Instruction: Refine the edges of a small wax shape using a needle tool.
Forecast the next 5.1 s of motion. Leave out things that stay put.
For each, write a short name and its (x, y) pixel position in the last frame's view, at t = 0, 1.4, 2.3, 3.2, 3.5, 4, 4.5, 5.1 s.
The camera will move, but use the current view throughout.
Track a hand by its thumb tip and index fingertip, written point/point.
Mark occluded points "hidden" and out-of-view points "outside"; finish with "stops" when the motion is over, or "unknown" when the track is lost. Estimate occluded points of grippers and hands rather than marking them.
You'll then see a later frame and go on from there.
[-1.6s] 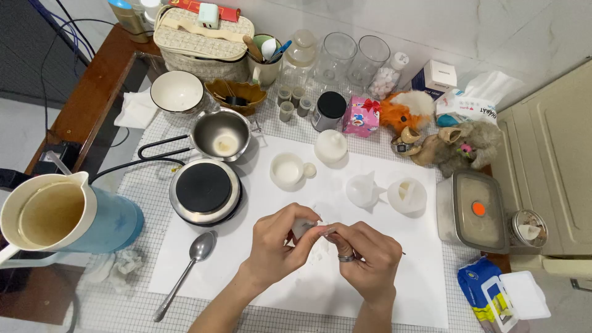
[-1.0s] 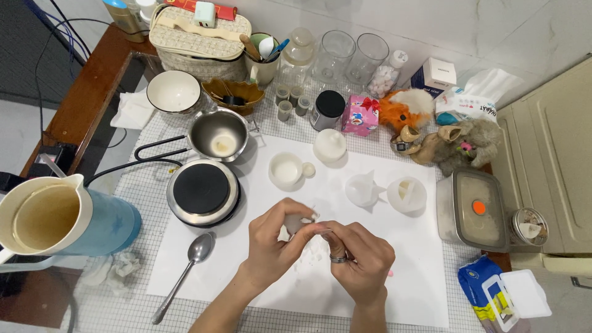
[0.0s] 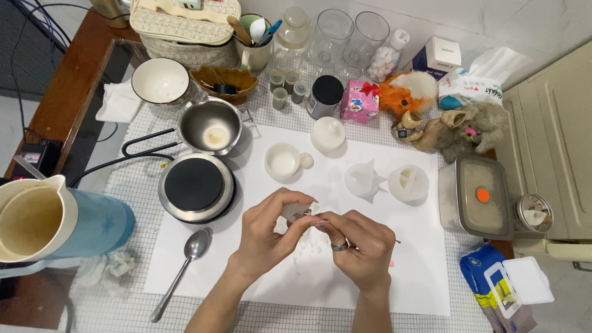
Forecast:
small white wax piece: (294, 212) (308, 228) (295, 227) (303, 225) (294, 227) (308, 227) (315, 227) (302, 229)
thin metal needle tool: (350, 228) (362, 240) (358, 240) (367, 236) (361, 237) (364, 243) (371, 241) (367, 239)
left hand: (318, 215)/(307, 206) (323, 234)/(332, 215) (317, 223)/(316, 221) (322, 227)/(320, 221) (315, 221)/(312, 218) (320, 238)/(325, 217) (325, 235)/(330, 219) (320, 229)/(320, 222)
right hand: (323, 219)/(320, 217) (330, 233)/(328, 236) (329, 225)/(325, 229) (328, 230)/(326, 230) (324, 227)/(323, 228) (328, 234)/(326, 239) (334, 234)/(332, 239) (327, 232)/(328, 236)

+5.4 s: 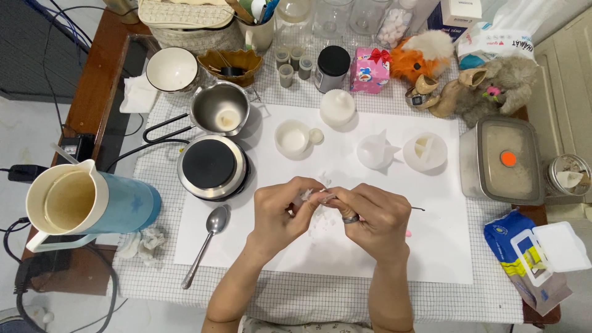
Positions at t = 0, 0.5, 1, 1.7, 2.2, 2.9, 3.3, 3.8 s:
small white wax piece: (304, 196) (291, 194) (287, 192) (299, 198) (289, 200) (299, 197) (295, 197) (292, 194)
thin metal needle tool: (370, 200) (351, 199) (357, 202) stops
left hand: (323, 192)/(321, 192) (309, 184)/(309, 187) (316, 180)/(308, 182) (321, 197)/(320, 187) (319, 188)/(315, 188) (319, 202)/(319, 185) (320, 195)/(314, 185) (324, 199)/(312, 186)
right hand: (328, 194)/(327, 196) (315, 191)/(315, 192) (317, 189)/(320, 187) (325, 198)/(324, 200) (326, 193)/(325, 194) (324, 203)/(323, 203) (326, 195)/(323, 196) (326, 192)/(327, 188)

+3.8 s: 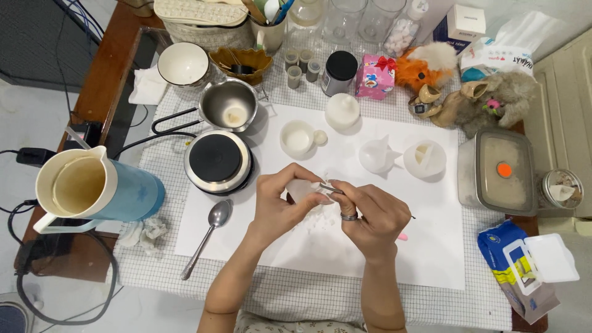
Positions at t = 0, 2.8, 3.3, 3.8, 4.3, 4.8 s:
small white wax piece: (301, 190) hidden (304, 212) (319, 186) (309, 181) (303, 172)
thin metal needle tool: (364, 201) (363, 207) (389, 218) (397, 217) (397, 208) (395, 206)
left hand: (331, 196)/(320, 183) outside (339, 221)/(336, 192) (349, 183)/(352, 163) (303, 153)/(325, 151) (324, 168)/(316, 172)
right hand: (334, 189)/(334, 185) (361, 217)/(331, 175) (370, 207)/(351, 202) (366, 199)/(361, 206) (376, 196)/(365, 184) (371, 198)/(366, 188)

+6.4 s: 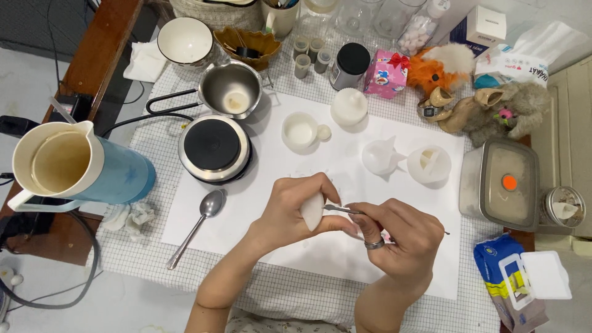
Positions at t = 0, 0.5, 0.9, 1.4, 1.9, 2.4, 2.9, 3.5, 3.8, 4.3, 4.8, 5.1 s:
small white wax piece: (313, 211) (322, 194) (318, 197) (321, 205) (320, 210) (322, 209) (317, 220) (320, 222) (319, 226) (316, 238) (315, 243) (322, 219)
thin metal needle tool: (387, 220) (390, 220) (387, 219) (389, 220) (388, 228) (395, 230) (394, 231) (393, 232) (389, 234) (382, 235) (381, 233) (390, 226)
left hand: (355, 231)/(331, 203) (355, 226)/(342, 191) (354, 222)/(331, 199) (357, 224)/(348, 206) (354, 244)/(348, 206) (357, 245)/(348, 206) (357, 238)/(343, 222) (366, 246)/(351, 222) (363, 236)/(356, 220) (357, 234)/(360, 229) (356, 230)/(360, 227) (361, 260)/(352, 176)
right hand: (358, 208)/(353, 208) (362, 210)/(356, 211) (359, 210)/(354, 211) (359, 215)/(356, 209) (356, 230)/(354, 219) (366, 233)/(362, 223) (364, 237)/(358, 221) (381, 224)/(362, 225) (362, 237)/(359, 225) (356, 241)/(359, 231) (355, 238)/(361, 232) (357, 220)/(361, 214)

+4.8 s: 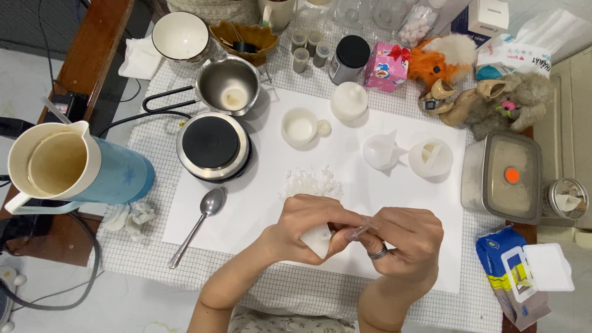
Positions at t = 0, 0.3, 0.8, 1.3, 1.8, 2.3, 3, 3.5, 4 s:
small white wax piece: (317, 240) (325, 216) (325, 190) (328, 183) (327, 195) (327, 202) (324, 206) (324, 209) (316, 202)
thin metal needle tool: (384, 228) (393, 221) (398, 212) (397, 205) (400, 209) (399, 212) (404, 212) (407, 210) (393, 197)
left hand: (359, 227)/(363, 223) (365, 256)/(354, 171) (339, 199)/(353, 177) (343, 197)/(347, 164) (358, 198)/(357, 177) (358, 201)/(355, 183) (354, 202)/(351, 191) (352, 203)/(351, 198) (342, 196)/(341, 191)
right hand: (358, 234)/(363, 228) (359, 216)/(363, 210) (362, 208)/(364, 195) (363, 192)/(364, 192) (363, 199)/(364, 197) (364, 202)/(363, 200) (361, 201)/(364, 197) (363, 202)/(364, 197) (353, 192)/(354, 189)

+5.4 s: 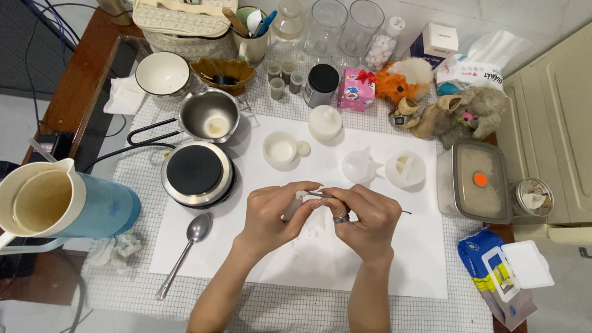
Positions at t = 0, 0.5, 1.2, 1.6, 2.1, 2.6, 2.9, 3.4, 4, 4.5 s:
small white wax piece: (293, 205) (305, 207) (288, 197) (284, 201) (298, 192) (295, 190) (300, 189) (304, 198) (306, 204) (302, 206)
thin metal needle tool: (358, 203) (365, 200) (373, 219) (365, 214) (361, 215) (362, 216) (365, 214) (369, 217) (365, 216) (364, 214)
left hand: (316, 199)/(316, 189) (328, 203)/(325, 168) (315, 191)/(313, 177) (300, 184)/(319, 181) (328, 216)/(320, 174) (326, 215)/(314, 169) (325, 211)/(315, 170) (321, 207)/(319, 188) (328, 220)/(322, 196) (324, 219)/(318, 199)
right hand: (323, 192)/(324, 194) (333, 187)/(335, 191) (339, 210)/(344, 206) (341, 207)/(340, 202) (328, 208)/(330, 203) (331, 208)/(330, 206) (333, 205)/(332, 205) (332, 205)/(331, 207) (332, 212)/(332, 211) (330, 210)/(332, 215)

